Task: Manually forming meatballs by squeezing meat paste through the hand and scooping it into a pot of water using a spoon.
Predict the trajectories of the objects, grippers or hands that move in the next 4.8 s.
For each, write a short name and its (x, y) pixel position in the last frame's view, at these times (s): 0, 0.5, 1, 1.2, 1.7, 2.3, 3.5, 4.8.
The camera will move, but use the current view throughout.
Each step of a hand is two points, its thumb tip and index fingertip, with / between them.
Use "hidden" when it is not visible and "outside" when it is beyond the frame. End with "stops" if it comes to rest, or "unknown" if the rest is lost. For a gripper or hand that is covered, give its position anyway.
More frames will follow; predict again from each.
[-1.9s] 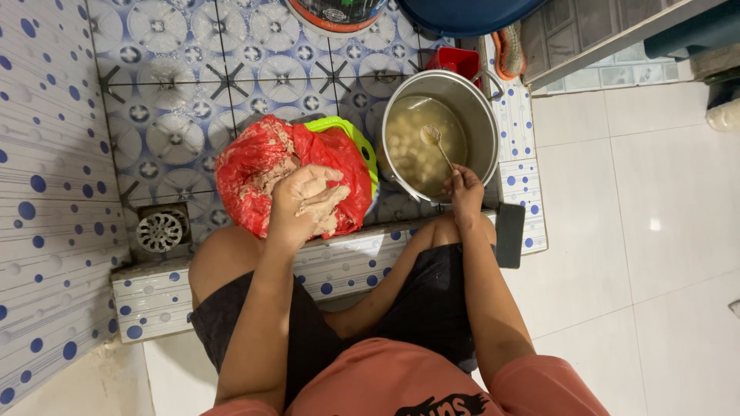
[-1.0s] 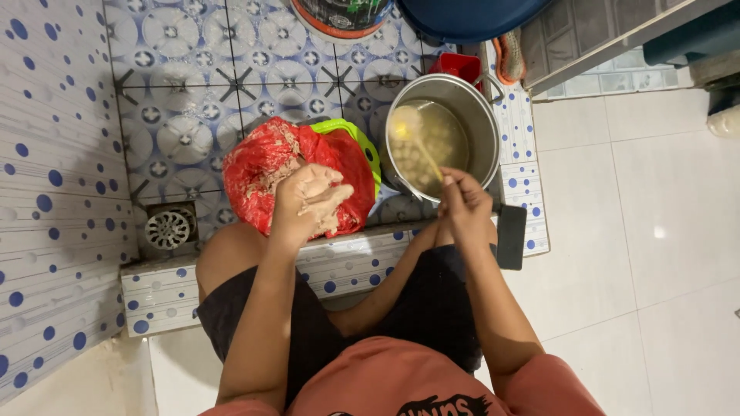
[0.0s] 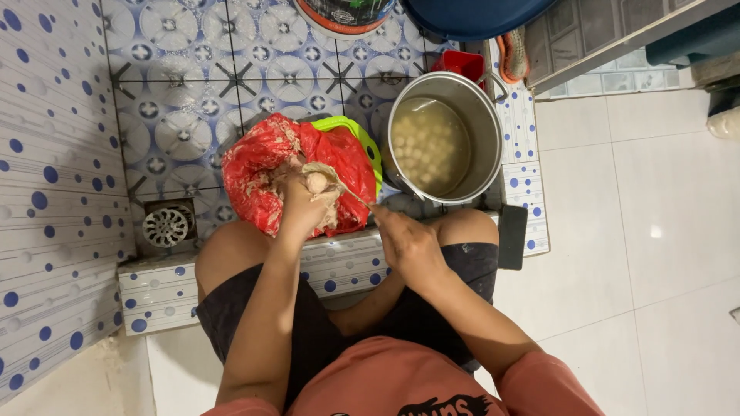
long-handled yellowish spoon: (348, 192) (357, 196) (435, 144) (434, 137) (420, 127) (416, 135) (444, 145) (374, 230)
handful of meat paste: (323, 201) (315, 196) (311, 188) (309, 187) (309, 185) (308, 182) (307, 192) (323, 209)
pale round meatball: (316, 183) (334, 186) (420, 127) (421, 121) hidden hidden hidden hidden
left hand: (338, 186)/(335, 187) (331, 191)/(328, 190) (323, 188)/(324, 189) (323, 188)/(322, 188) (325, 187)/(317, 190) (324, 185)/(316, 189) (315, 169)/(302, 173) (333, 191)/(330, 188)
right hand: (378, 217)/(368, 207) (391, 216)/(382, 211) (452, 164)/(445, 162) (449, 151)/(445, 150) (436, 144)/(432, 139) (431, 148)/(426, 147) (446, 178)/(447, 163) (399, 249)/(395, 242)

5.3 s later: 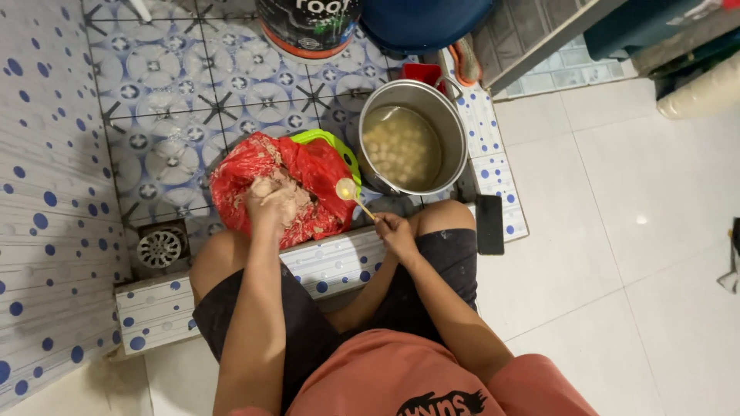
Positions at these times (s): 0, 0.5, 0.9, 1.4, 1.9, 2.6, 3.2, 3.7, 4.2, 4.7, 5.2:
long-handled yellowish spoon: (358, 202) (353, 201) (352, 200) (353, 200) (353, 200) (353, 200) (353, 200) (353, 200) (353, 201) (352, 200) (353, 184)
handful of meat paste: (276, 198) (281, 199) (286, 203) (291, 207) (296, 211) (299, 212) (302, 212) stops
left hand: (272, 178)/(271, 191) (281, 179)/(280, 179) (303, 191)/(292, 189) (301, 191)/(301, 188) (309, 195)/(297, 208) (320, 198)/(311, 189) (310, 198)/(308, 189) (316, 204)/(308, 202) (318, 197)/(311, 206) (321, 202)/(306, 216) (327, 202)/(316, 193)
right hand: (376, 220)/(371, 217) (370, 217)/(366, 214) (370, 217)/(366, 215) (370, 217)/(367, 214) (372, 216)/(368, 214) (371, 216)/(368, 214) (372, 217)/(368, 214) (371, 217)/(368, 214) (371, 217)/(368, 215) (372, 217)/(367, 215) (382, 209)/(374, 199)

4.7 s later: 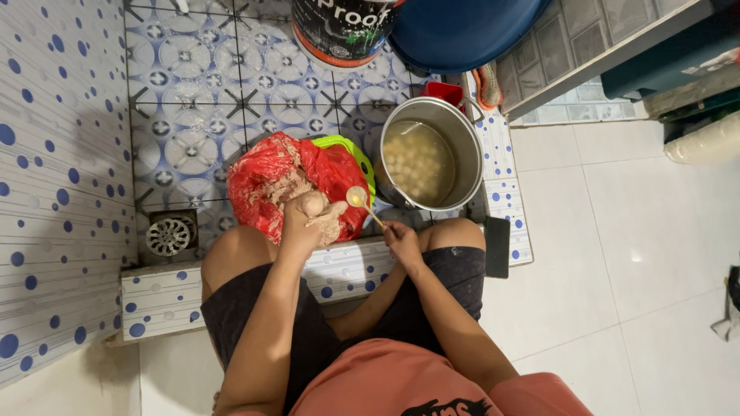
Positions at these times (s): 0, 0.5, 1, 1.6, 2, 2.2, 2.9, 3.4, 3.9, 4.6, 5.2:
long-handled yellowish spoon: (368, 208) (378, 194) (346, 192) (347, 210) (388, 185) (416, 161) (412, 149) (405, 156) (415, 145) (423, 147) (367, 208)
handful of meat paste: (324, 218) (327, 217) (325, 218) (311, 214) (311, 205) (309, 201) (306, 198) (306, 200) (306, 202) (305, 203) (308, 212)
pale round meatball: (312, 205) (321, 202) (315, 201) (326, 204) (371, 172) (403, 147) hidden hidden hidden hidden hidden
left hand: (343, 208)/(327, 220) (350, 209)/(340, 198) (348, 207)/(337, 204) (328, 207)/(322, 208) (327, 205)/(323, 205) (327, 203)/(321, 204) (325, 204)/(315, 209) (325, 206)/(316, 213) (324, 206)/(315, 212) (326, 204)/(313, 209) (316, 186)/(318, 183)
right hand: (385, 227)/(381, 225) (405, 222)/(397, 212) (380, 219)/(374, 208) (373, 232)/(367, 226) (411, 210)/(408, 219) (433, 178)/(429, 178) (427, 163)/(421, 162) (415, 166)/(411, 167) (432, 161)/(425, 156) (447, 175)/(443, 165) (393, 225)/(389, 221)

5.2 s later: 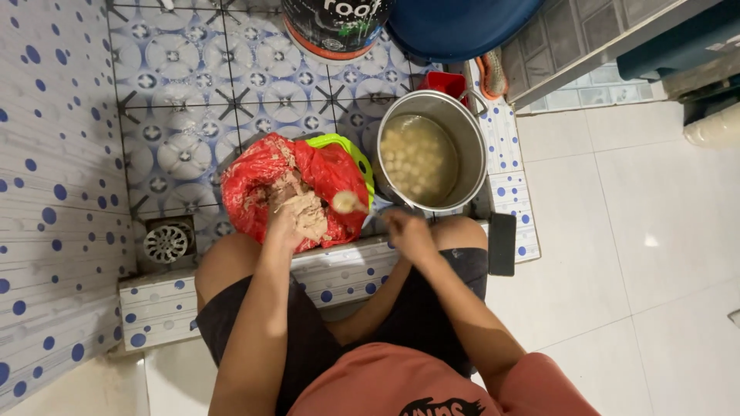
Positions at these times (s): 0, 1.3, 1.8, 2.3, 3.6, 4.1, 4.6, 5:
handful of meat paste: (301, 216) (282, 206) (320, 216) (332, 225) (325, 225) (329, 230) stops
left hand: (307, 190)/(309, 186) (281, 181)/(275, 184) (337, 201)/(331, 212) (353, 227)/(348, 217) (335, 213)/(342, 208) (350, 222)/(344, 220) (334, 214)/(341, 230) (351, 230)/(346, 214)

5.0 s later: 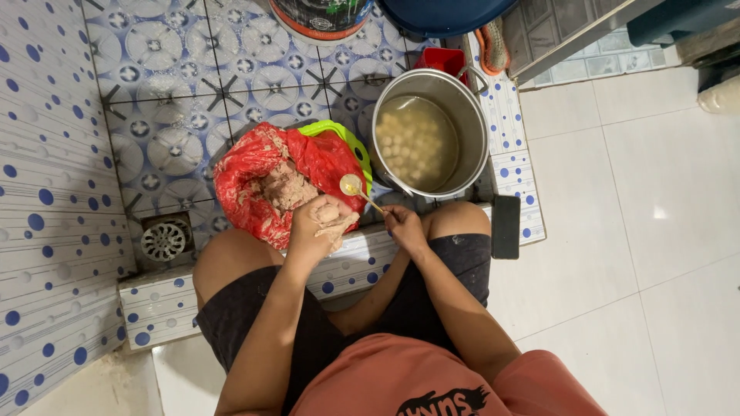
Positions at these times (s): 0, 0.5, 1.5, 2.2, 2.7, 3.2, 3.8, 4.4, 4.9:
long-handled yellowish spoon: (364, 196) (365, 196) (376, 192) (342, 205) (347, 217) (414, 166) (428, 156) (356, 219) (355, 213)
handful of meat paste: (328, 221) (327, 224) (328, 221) (323, 223) (314, 220) (306, 201) (305, 202) (303, 207) (325, 202)
pale round meatball: (327, 214) hidden hidden (313, 209) (325, 212) (395, 151) hidden hidden hidden
left hand: (351, 219)/(345, 203) (338, 216)/(342, 222) (349, 207)/(342, 211) (341, 215)/(336, 198) (333, 209)/(322, 216) (321, 202)/(314, 205) (323, 203)/(314, 208) (315, 189)/(298, 191) (352, 198)/(349, 197)
right hand: (386, 214)/(381, 211) (386, 213)/(382, 210) (403, 217)/(394, 208) (382, 231)/(372, 219) (376, 234)/(368, 229) (434, 187)/(429, 187) (449, 168)/(445, 164) (387, 228)/(379, 223) (383, 217)/(378, 219)

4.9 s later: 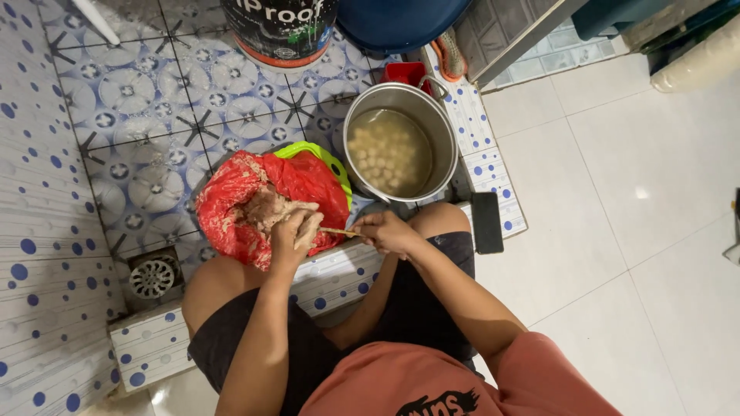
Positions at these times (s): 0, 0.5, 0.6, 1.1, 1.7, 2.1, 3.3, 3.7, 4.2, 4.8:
long-handled yellowish spoon: (330, 230) (340, 218) (343, 218) (346, 209) stops
handful of meat paste: (298, 223) (259, 220) (255, 218) (271, 225) (285, 227) (286, 230) (280, 228) (283, 228) stops
pale round meatball: hidden hidden hidden (267, 219) (275, 221) (280, 223) hidden (279, 221) stops
left hand: (324, 216)/(322, 215) (238, 200)/(246, 202) (236, 186)/(246, 199) (296, 215)/(284, 221) (305, 214)/(303, 211) (304, 222)/(297, 230) (280, 209)/(293, 225) (307, 220)/(298, 208) (305, 216)/(297, 218) (313, 225)/(298, 214)
right hand: (357, 230)/(354, 232) (370, 223)/(366, 222) stops

